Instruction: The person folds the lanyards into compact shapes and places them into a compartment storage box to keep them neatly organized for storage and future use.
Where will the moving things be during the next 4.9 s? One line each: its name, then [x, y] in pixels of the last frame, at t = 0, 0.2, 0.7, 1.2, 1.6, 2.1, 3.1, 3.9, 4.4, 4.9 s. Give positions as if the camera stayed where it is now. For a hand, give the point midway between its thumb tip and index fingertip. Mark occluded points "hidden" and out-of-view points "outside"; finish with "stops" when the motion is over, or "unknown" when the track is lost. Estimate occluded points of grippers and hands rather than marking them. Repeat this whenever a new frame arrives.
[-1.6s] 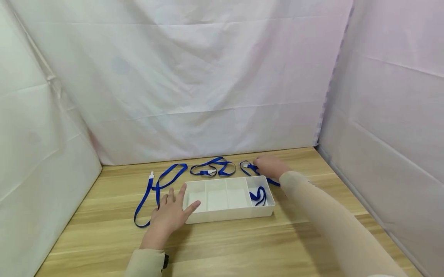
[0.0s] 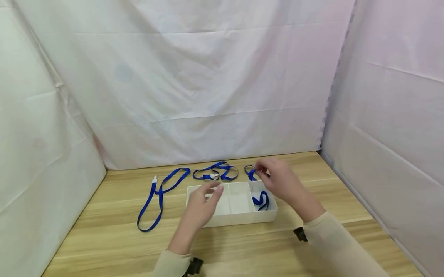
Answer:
blue lanyard with white clip: hidden [248, 182] [247, 178] [247, 180] [254, 180] [255, 191] [232, 216] [233, 210] [232, 210] [236, 211]

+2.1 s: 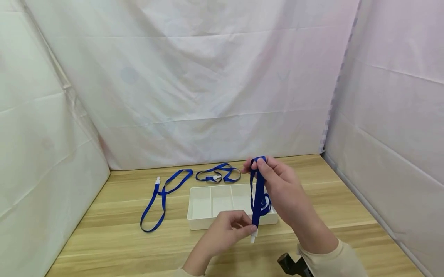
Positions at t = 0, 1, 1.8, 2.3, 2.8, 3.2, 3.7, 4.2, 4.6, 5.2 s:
blue lanyard with white clip: [257, 192] [235, 216] [236, 210] [235, 210] [238, 212] [232, 214] [235, 216] [221, 208] [222, 207] [225, 200]
left hand: [257, 232] [238, 202] [229, 203] [227, 200] [228, 199] [228, 198] [231, 198] [214, 192] stops
right hand: [255, 166] [234, 202] [233, 208] [233, 207] [236, 201] [231, 209] [229, 204] [227, 222] [232, 230] [235, 203]

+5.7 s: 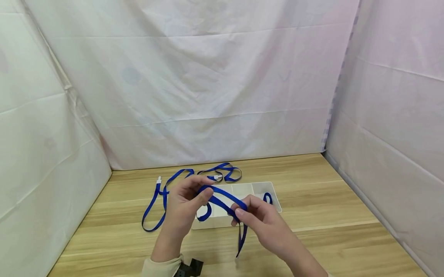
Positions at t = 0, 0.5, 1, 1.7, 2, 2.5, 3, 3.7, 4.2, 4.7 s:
blue lanyard with white clip: [226, 201] [220, 213] [216, 204] [237, 218] [235, 218] [230, 212] [208, 203] [230, 228] [240, 219] [250, 213]
left hand: [213, 187] [211, 182] [192, 171] [234, 205] [229, 208] [219, 198] [196, 178] [229, 218] [232, 207] [255, 209]
right hand: [236, 212] [223, 222] [232, 222] [233, 215] [236, 214] [236, 220] [227, 251] [235, 239] [238, 208] [243, 194]

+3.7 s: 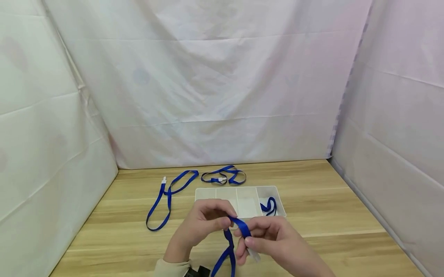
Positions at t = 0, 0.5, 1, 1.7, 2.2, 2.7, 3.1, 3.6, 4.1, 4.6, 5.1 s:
blue lanyard with white clip: [235, 231] [245, 222] [255, 216] [251, 208] [253, 202] [255, 203] [249, 201] [248, 205] [247, 207] [253, 195] [254, 186]
left hand: [234, 220] [237, 210] [260, 212] [256, 223] [258, 233] [258, 244] [237, 199] [247, 182] [243, 187] [239, 196] [229, 196]
right hand: [240, 242] [243, 210] [248, 197] [255, 191] [257, 186] [258, 185] [253, 185] [253, 188] [248, 189] [253, 179] [260, 171]

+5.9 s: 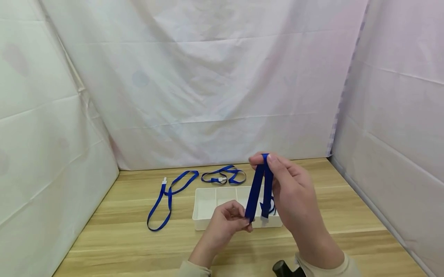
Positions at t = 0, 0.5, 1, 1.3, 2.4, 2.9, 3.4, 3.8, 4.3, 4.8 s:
blue lanyard with white clip: [259, 185] [261, 182] [258, 179] [258, 181] [255, 179] [257, 178] [257, 177] [260, 179] [257, 176] [256, 176]
left hand: [247, 222] [248, 218] [250, 218] [248, 219] [259, 214] [252, 212] [252, 212] [256, 220] [249, 202] [246, 212]
right hand: [262, 157] [261, 152] [258, 152] [256, 153] [254, 152] [260, 148] [260, 146] stops

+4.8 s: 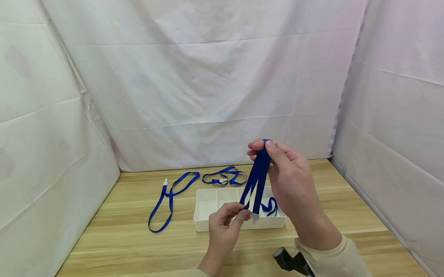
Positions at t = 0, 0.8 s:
left hand: [247, 212] [240, 206]

